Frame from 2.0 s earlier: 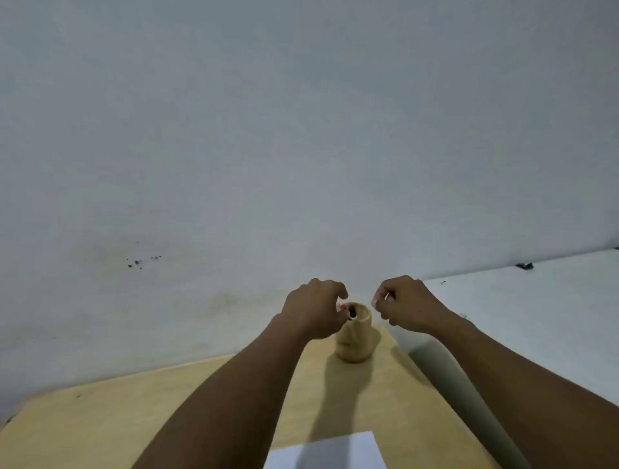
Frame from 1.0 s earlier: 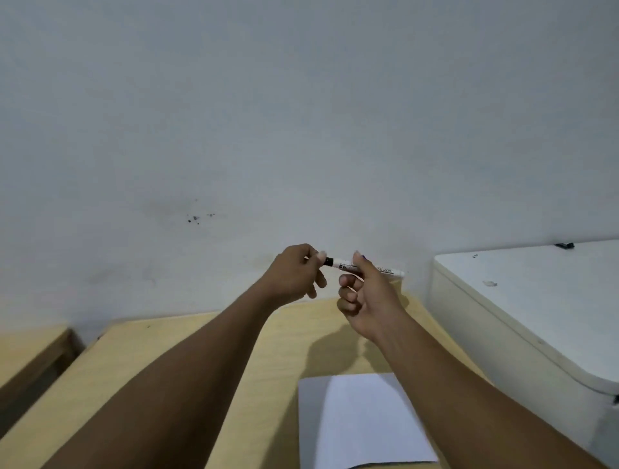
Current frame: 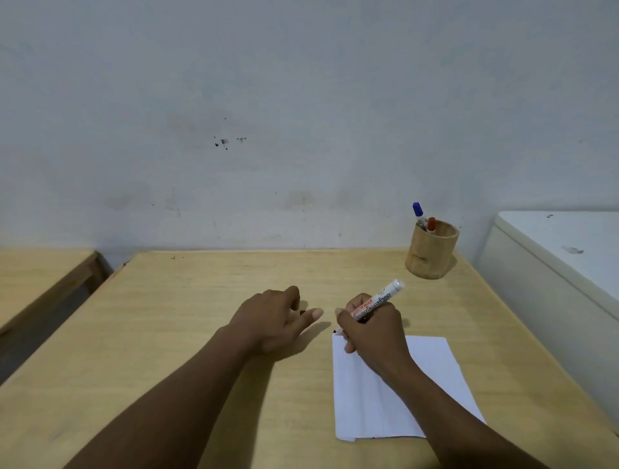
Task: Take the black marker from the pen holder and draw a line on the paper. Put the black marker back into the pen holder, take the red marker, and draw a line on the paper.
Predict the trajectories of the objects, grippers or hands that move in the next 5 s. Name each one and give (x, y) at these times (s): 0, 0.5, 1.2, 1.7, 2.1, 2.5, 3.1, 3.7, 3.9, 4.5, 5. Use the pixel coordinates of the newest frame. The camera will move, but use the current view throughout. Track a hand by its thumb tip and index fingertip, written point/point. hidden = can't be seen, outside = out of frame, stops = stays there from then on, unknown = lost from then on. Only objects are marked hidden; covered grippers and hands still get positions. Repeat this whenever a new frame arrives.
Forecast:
black marker: (371, 304) (372, 307) (391, 295) (415, 265) (409, 264) (422, 253) (432, 202) (443, 226) stops
red marker: (431, 230) (431, 230) (431, 230) (431, 230) (431, 230) (431, 230) (431, 230) (432, 219) (432, 215) (432, 199) (395, 227)
black marker cap: (327, 286) (302, 319) (302, 319) (331, 289) (356, 263) (376, 248) (408, 187) (446, 214) (440, 211) stops
red marker cap: (431, 223) (431, 223) (431, 223) (431, 223) (431, 223) (431, 223) (431, 223) (425, 207) (422, 201) (413, 179) (342, 226)
left hand: (321, 310)/(296, 311) (339, 367)/(315, 292) (336, 340)/(314, 292) (318, 290)/(315, 295) (356, 253)/(358, 264) (376, 239)/(377, 249) (411, 174)/(405, 185) (448, 213)/(446, 203) (431, 216)/(436, 217) (407, 164)/(409, 171) (335, 216)/(335, 235)
right hand: (341, 311)/(347, 322) (339, 316)/(350, 324) (354, 292)/(359, 307) (389, 271)/(390, 275) (383, 262)/(380, 263) (395, 245)/(390, 247) (466, 194)/(447, 229) (474, 223)/(471, 237) (468, 235)/(465, 245) (440, 181)/(403, 209) (376, 214)/(376, 223)

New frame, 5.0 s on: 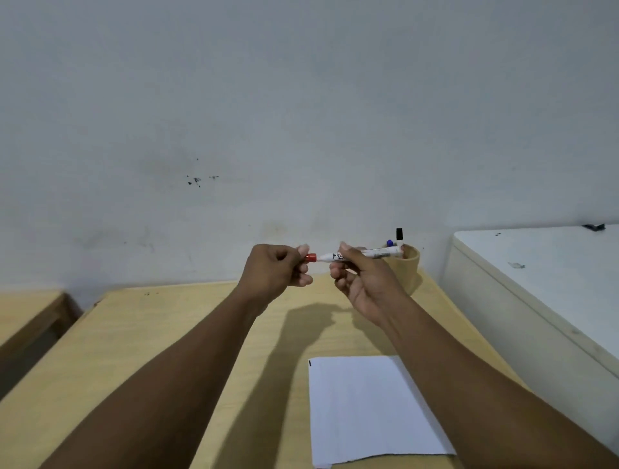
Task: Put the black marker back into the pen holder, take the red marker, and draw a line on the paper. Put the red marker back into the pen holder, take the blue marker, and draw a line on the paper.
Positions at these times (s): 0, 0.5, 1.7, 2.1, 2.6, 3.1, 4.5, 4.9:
red marker: (358, 255) (357, 323) (385, 282) (403, 250) (403, 234) (401, 246) (392, 250) (392, 250)
blue marker: (391, 246) (391, 246) (391, 246) (391, 246) (391, 246) (391, 246) (362, 250) (371, 278)
red marker cap: (309, 257) hidden (306, 302) (354, 250) (370, 230) hidden (389, 240) (389, 240)
blue marker cap: (390, 243) (390, 243) (390, 243) (390, 243) (390, 243) (390, 243) (325, 247) (285, 315)
left hand: (303, 248)/(304, 265) (294, 347)/(296, 350) (300, 303)/(302, 305) (346, 250)/(352, 252) (364, 231)/(368, 234) (402, 230)/(400, 227) (324, 249)/(326, 251) (280, 313)/(279, 325)
right hand: (340, 244)/(341, 253) (324, 336)/(333, 341) (365, 279)/(358, 280) (384, 245)/(382, 250) (398, 218)/(390, 249) (433, 239)/(432, 256) (347, 235)/(339, 251) (354, 275)/(347, 283)

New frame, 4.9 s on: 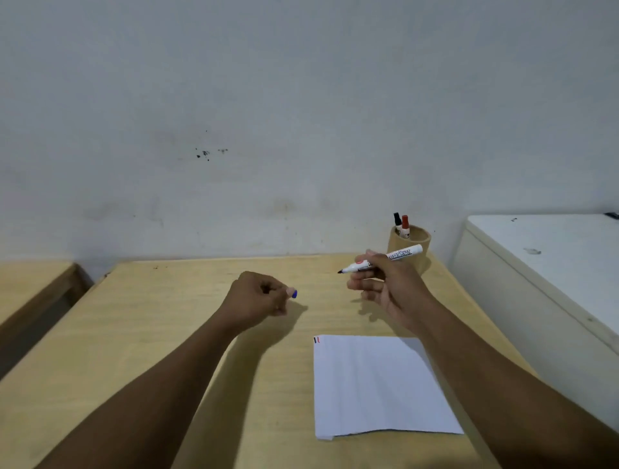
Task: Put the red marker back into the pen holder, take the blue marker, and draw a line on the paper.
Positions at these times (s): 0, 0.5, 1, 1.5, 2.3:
blue marker: (382, 259) (358, 310) (354, 316) (393, 256) (421, 208)
blue marker cap: (293, 293) (304, 332) (305, 335) (315, 270) (382, 210)
left hand: (289, 291)/(287, 303) (313, 346)/(304, 331) (325, 360)/(305, 327) (314, 269)/(313, 275) (382, 207)/(379, 216)
right hand: (364, 255)/(357, 263) (328, 320)/(336, 328) (322, 328)/(331, 333) (364, 254)/(363, 260) (397, 199)/(392, 217)

